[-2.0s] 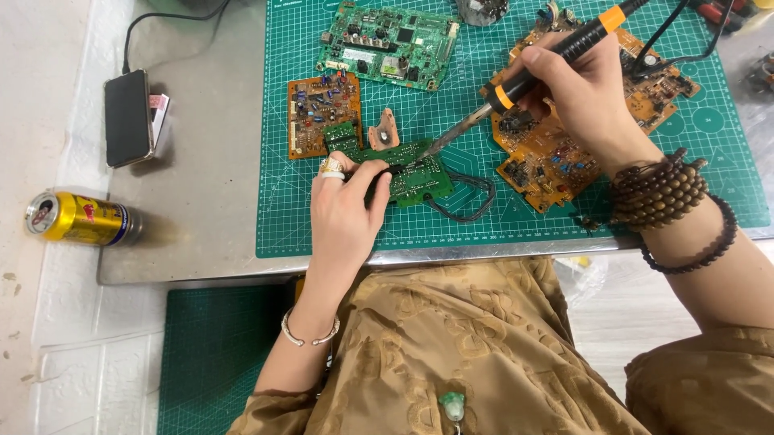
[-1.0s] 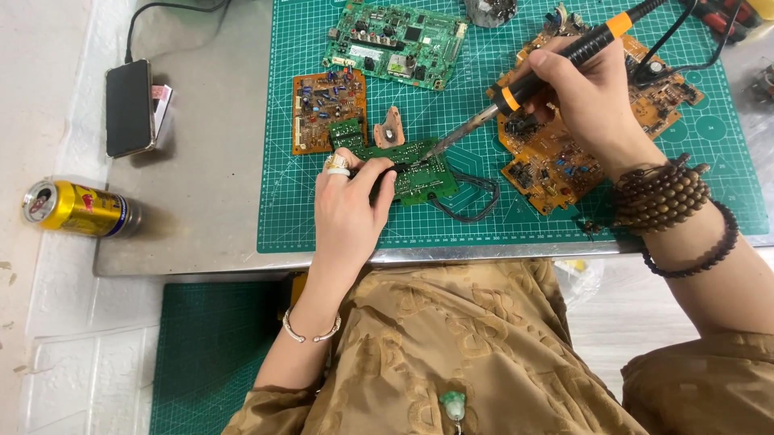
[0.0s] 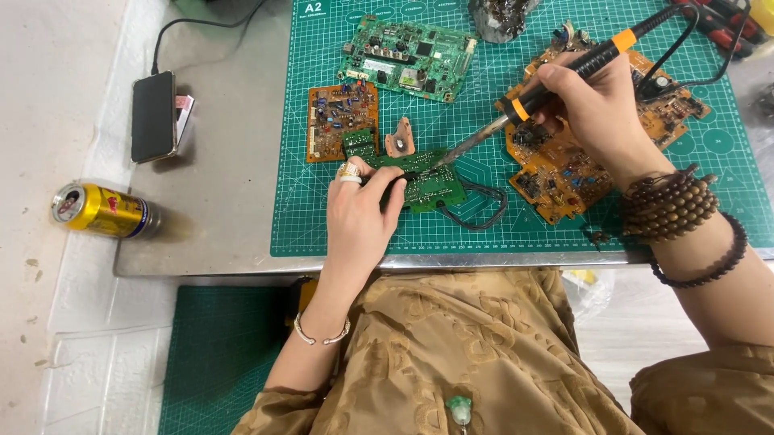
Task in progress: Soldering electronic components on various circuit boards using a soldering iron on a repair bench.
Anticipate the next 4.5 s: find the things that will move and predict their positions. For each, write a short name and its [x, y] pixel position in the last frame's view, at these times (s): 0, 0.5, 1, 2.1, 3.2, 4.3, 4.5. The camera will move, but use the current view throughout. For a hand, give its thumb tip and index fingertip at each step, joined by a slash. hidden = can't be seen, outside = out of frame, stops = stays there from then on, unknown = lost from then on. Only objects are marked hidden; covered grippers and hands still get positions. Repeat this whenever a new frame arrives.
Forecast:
black and orange soldering iron: [544, 92] [548, 89] [550, 90] [542, 94] [616, 10] [628, 17] [626, 16]
right hand: [541, 67]/[531, 94] [544, 63]/[536, 93] [545, 62]/[536, 90] [540, 68]/[531, 95] outside outside outside

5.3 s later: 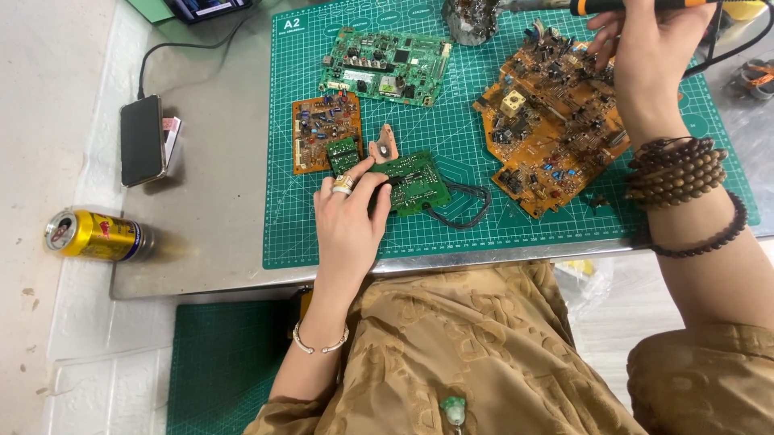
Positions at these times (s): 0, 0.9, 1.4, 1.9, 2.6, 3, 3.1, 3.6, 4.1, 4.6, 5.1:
black and orange soldering iron: [605, 4] [580, 3] [569, 1] stops
right hand: outside outside [575, 2]/outside stops

